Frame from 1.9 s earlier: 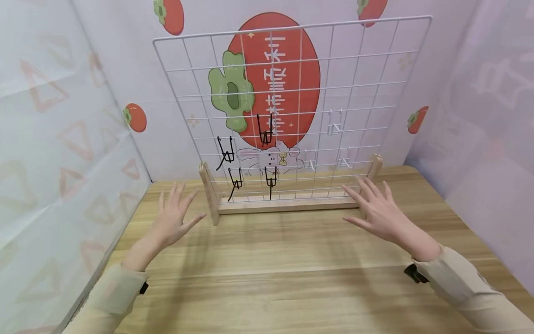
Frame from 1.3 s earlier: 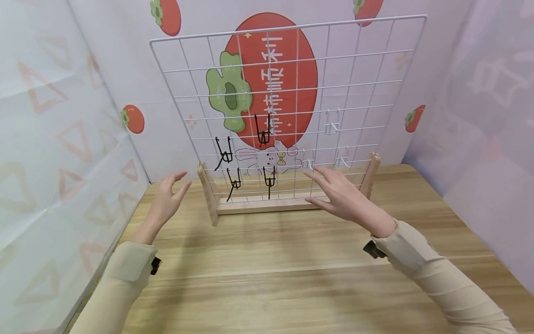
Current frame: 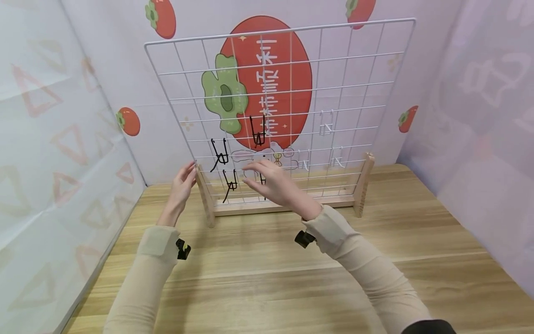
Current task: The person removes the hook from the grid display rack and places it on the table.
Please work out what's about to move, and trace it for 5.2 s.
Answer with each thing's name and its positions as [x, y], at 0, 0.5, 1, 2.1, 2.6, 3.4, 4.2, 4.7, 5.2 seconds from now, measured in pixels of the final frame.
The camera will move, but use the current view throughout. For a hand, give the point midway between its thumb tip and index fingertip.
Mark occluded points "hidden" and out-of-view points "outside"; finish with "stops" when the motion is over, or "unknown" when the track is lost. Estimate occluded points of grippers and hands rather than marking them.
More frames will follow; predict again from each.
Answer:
black wire hook: [220, 157] [220, 157] [220, 157] [219, 153] [218, 149] [221, 162] [243, 210] [250, 232] [258, 246]
right hand: [243, 176] [224, 173] [212, 172] [210, 170] [208, 165] [219, 181] [251, 209] [257, 227] [263, 236]

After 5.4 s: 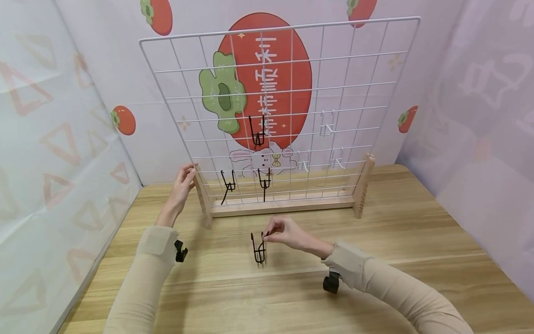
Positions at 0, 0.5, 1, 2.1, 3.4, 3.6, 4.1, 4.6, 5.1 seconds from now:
black wire hook: [259, 250] [267, 252] [267, 247] stops
right hand: [266, 240] [274, 241] [287, 246] [283, 236] [269, 154] [266, 144] [256, 138] stops

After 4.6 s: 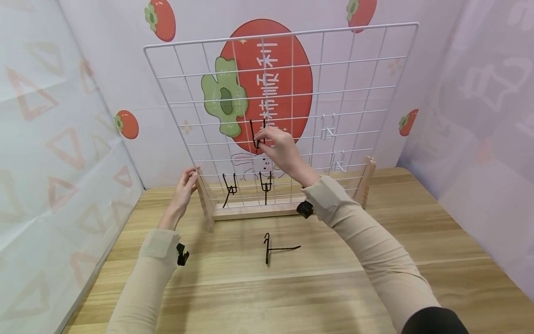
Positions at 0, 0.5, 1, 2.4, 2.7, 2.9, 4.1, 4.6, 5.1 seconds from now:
black wire hook: [258, 138] [259, 136] [260, 133] [279, 188] [282, 199] [286, 208] [292, 235] [293, 241] [293, 244]
right hand: [256, 141] [256, 139] [257, 137] [279, 193] [283, 203] [287, 211] [295, 240] [297, 243] [294, 247]

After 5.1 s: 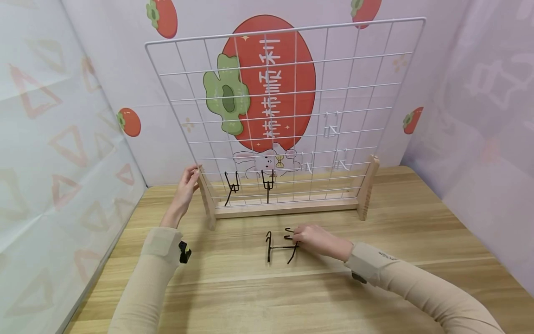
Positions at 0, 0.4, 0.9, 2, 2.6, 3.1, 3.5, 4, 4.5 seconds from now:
right hand: [296, 246] [292, 243] [285, 218] [271, 195] [268, 193] stops

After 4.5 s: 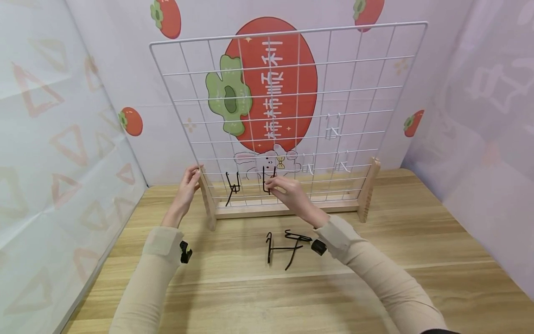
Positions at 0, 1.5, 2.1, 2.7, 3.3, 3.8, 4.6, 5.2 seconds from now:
black wire hook: [269, 182] [295, 209] [309, 217] [318, 226] [320, 240] stops
right hand: [267, 190] [297, 218] [311, 228] [319, 236] [320, 247] [317, 252] [303, 232] [285, 219]

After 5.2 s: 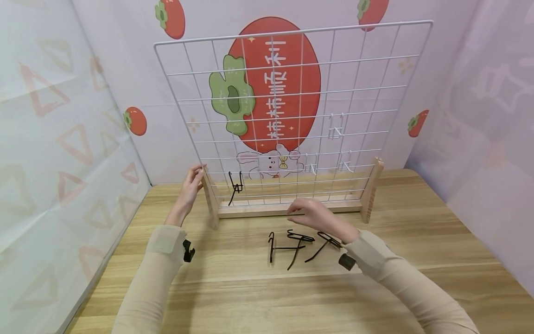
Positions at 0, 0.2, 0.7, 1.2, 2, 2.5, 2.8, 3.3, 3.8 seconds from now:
right hand: [287, 219] [280, 216] [266, 208] [256, 204] [240, 200] [233, 199] [230, 201] [228, 203] [225, 202]

